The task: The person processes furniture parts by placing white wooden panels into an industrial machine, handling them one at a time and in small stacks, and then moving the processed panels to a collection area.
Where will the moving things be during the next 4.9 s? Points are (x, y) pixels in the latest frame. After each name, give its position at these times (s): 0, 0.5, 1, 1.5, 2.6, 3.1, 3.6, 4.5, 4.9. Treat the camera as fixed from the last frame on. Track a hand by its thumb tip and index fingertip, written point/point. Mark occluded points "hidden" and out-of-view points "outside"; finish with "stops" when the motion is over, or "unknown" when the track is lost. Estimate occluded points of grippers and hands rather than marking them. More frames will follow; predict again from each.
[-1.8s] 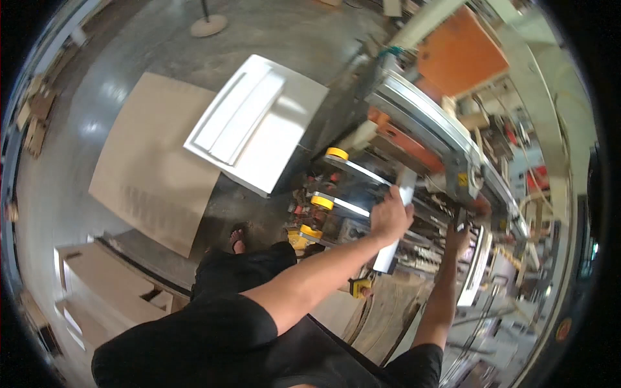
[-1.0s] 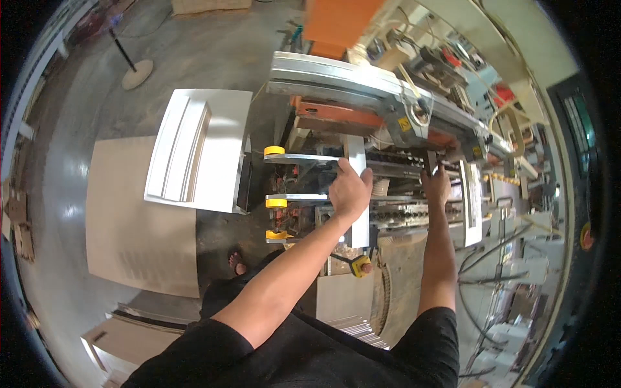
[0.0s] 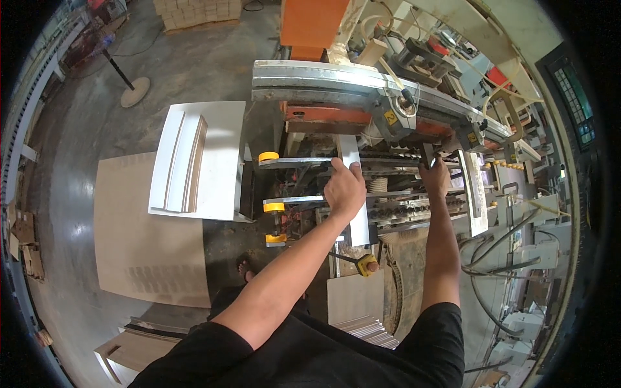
narrow white wooden panel: (354, 190) (355, 190) (355, 189) (356, 189) (351, 188) (350, 188) (324, 198) (347, 193) (347, 185)
left hand: (356, 164)/(342, 169) (356, 164)/(343, 168) (355, 164)/(342, 167) (357, 165)/(343, 169) (352, 164)/(338, 168) (353, 164)/(336, 166) (331, 181)/(313, 171) (355, 188)/(342, 179) (351, 168)/(340, 163)
right hand: (423, 165)/(435, 159) (423, 166)/(435, 161) (424, 163)/(434, 157) (427, 172)/(433, 161) (425, 179)/(432, 168) (422, 165)/(428, 158) stops

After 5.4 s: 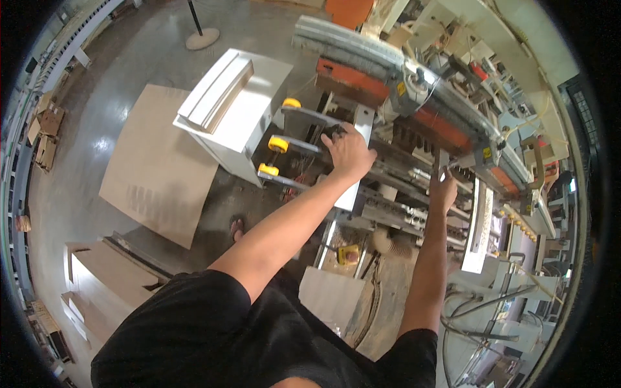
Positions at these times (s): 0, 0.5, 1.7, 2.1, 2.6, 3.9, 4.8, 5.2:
narrow white wooden panel: (355, 159) (354, 159) (348, 154) (346, 159) (351, 158) (372, 168) (356, 171) (347, 161)
narrow white wooden panel: (440, 191) (439, 191) (436, 190) (434, 191) (439, 191) (457, 196) (440, 204) (434, 199)
left hand: (368, 153)/(342, 127) (364, 156)/(349, 150) (362, 146)/(350, 145) (359, 148)/(348, 148) (367, 147)/(353, 146) (381, 161)/(362, 137) (369, 163)/(349, 143) (362, 152)/(342, 137)
right hand: (436, 170)/(445, 168) (435, 175)/(446, 170) (433, 171)/(443, 164) (431, 176)/(441, 166) (435, 174)/(446, 165) (448, 179)/(461, 175) (433, 181)/(440, 179) (427, 173)/(439, 171)

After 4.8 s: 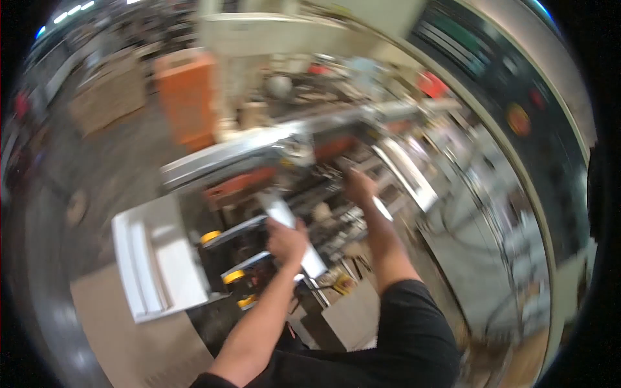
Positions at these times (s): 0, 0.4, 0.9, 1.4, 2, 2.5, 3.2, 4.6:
narrow white wooden panel: (367, 191) (359, 193) (366, 191) (361, 189) (363, 184) (365, 185) (363, 185) (348, 212)
right hand: (347, 182)/(350, 174) (339, 181)/(345, 171) (345, 181)/(352, 168) (346, 179)/(355, 168) (348, 176)/(355, 165) (351, 176)/(357, 162) (348, 178)/(355, 162) (362, 230)/(365, 217)

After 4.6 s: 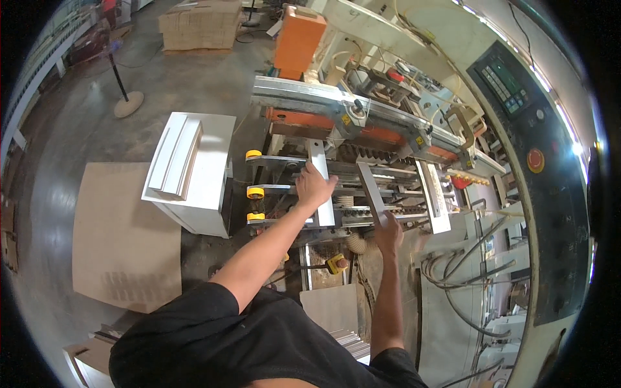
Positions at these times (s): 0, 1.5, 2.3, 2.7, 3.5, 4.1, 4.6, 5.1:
narrow white wooden panel: (321, 182) (316, 202) (374, 201) (379, 196) (388, 186) stops
narrow white wooden panel: (374, 199) (251, 181) (296, 189) (297, 189) (293, 189) (314, 186) stops
left hand: (334, 178)/(311, 167) (257, 191)/(247, 180) (304, 189)/(293, 176) (304, 188)/(291, 177) (300, 188)/(288, 181) (321, 178)/(311, 175) (321, 173)/(310, 170) (321, 173)/(311, 173)
right hand: (378, 220)/(385, 211) (330, 194)/(314, 182) (366, 201)/(382, 201) (374, 193)/(380, 182) (383, 175)/(389, 167) stops

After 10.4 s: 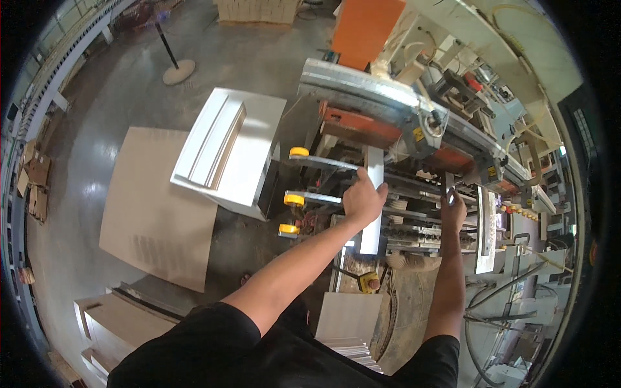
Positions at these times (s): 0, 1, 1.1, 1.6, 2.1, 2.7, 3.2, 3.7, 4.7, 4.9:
narrow white wooden panel: (449, 211) (448, 210) (448, 211) (447, 210) (444, 211) (444, 210) (446, 209) (445, 207) (426, 216) (444, 213)
right hand: (444, 197)/(452, 191) (445, 196)/(452, 189) (445, 196)/(452, 189) (443, 197)/(451, 189) (441, 197)/(448, 191) (441, 196)/(450, 188) (442, 197)/(450, 188) (443, 197)/(447, 187) (424, 206)/(436, 195) (437, 204)/(444, 197)

